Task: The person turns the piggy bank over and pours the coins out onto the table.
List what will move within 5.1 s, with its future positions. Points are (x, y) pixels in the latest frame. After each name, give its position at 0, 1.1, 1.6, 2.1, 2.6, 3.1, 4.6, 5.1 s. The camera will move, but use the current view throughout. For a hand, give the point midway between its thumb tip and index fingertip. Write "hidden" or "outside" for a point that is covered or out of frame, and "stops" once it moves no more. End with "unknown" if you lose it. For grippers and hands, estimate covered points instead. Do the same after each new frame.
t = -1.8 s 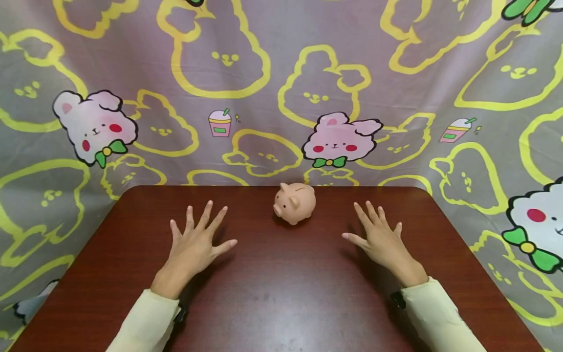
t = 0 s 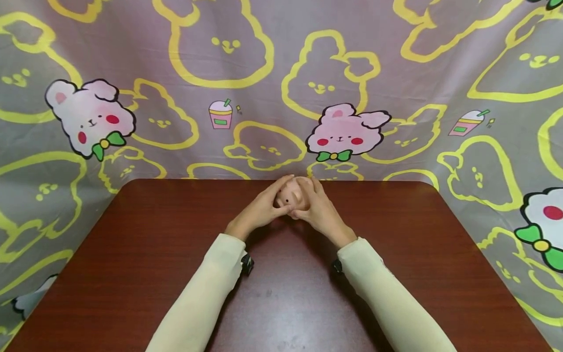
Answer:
left hand: (293, 192) (298, 197) (298, 202) (302, 202) (295, 193) (292, 194) (298, 206) (300, 210)
right hand: (293, 195) (296, 195) (303, 194) (306, 194) (295, 197) (291, 203) (310, 184) (309, 188)

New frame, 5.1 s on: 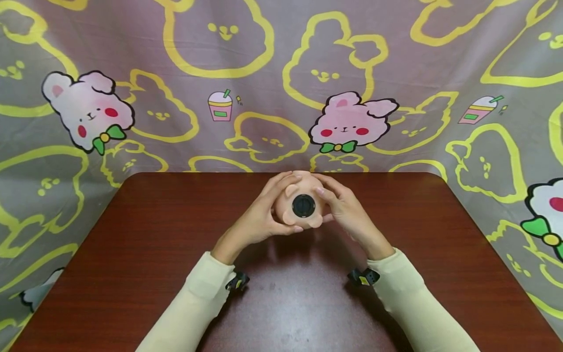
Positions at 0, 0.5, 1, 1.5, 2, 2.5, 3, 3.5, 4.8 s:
round black plug: (304, 205) (304, 206) (303, 205) (304, 205) (305, 204) (306, 204) (306, 205) (306, 206) (319, 205)
right hand: (311, 182) (314, 185) (311, 196) (301, 204) (303, 203) (304, 203) (305, 204) (307, 207) (323, 205)

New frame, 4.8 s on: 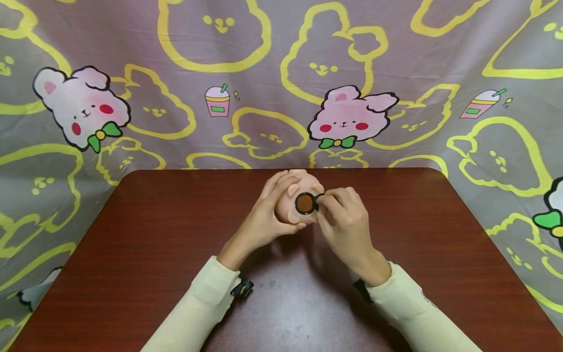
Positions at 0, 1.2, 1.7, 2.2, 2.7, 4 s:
round black plug: (318, 202) (390, 212) (392, 218) (392, 222) (390, 221) hidden
left hand: (303, 202) (294, 203) (292, 203) (294, 204) (294, 205) (297, 207)
right hand: (322, 202) (393, 211) (393, 216) (394, 222) (392, 220) (329, 195)

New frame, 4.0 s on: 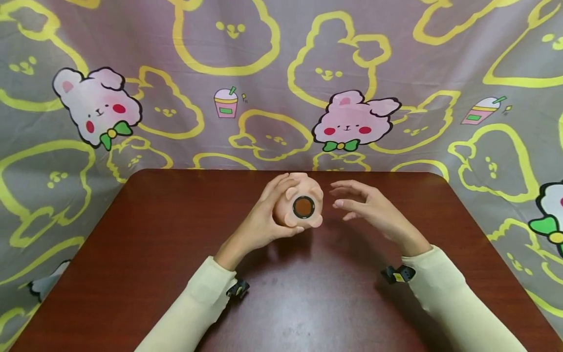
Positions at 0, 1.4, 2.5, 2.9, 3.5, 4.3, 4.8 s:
right hand: (332, 195) (311, 196) (307, 202) (308, 199) (307, 202) (310, 199) (307, 205)

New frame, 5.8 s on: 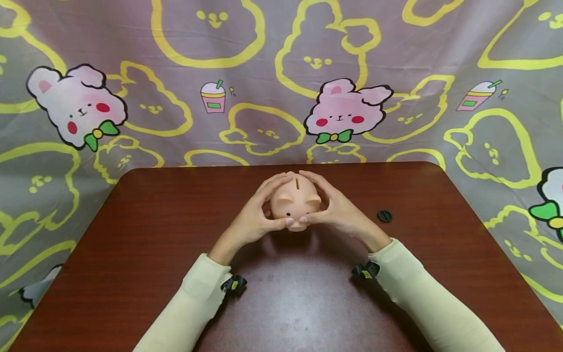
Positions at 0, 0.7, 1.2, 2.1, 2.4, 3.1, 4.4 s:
left hand: (293, 199) (294, 206) (293, 209) (291, 191) (293, 191) (287, 197) (295, 185)
right hand: (298, 195) (298, 204) (299, 208) (302, 191) (303, 191) (296, 198) (308, 190)

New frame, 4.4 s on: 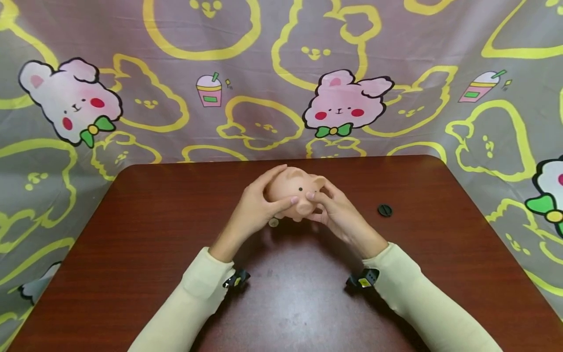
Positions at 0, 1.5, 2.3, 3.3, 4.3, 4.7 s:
left hand: (293, 181) (291, 191) (291, 184) (290, 196) (292, 192) (289, 181)
right hand: (306, 186) (296, 192) (306, 184) (297, 200) (301, 188) (305, 181)

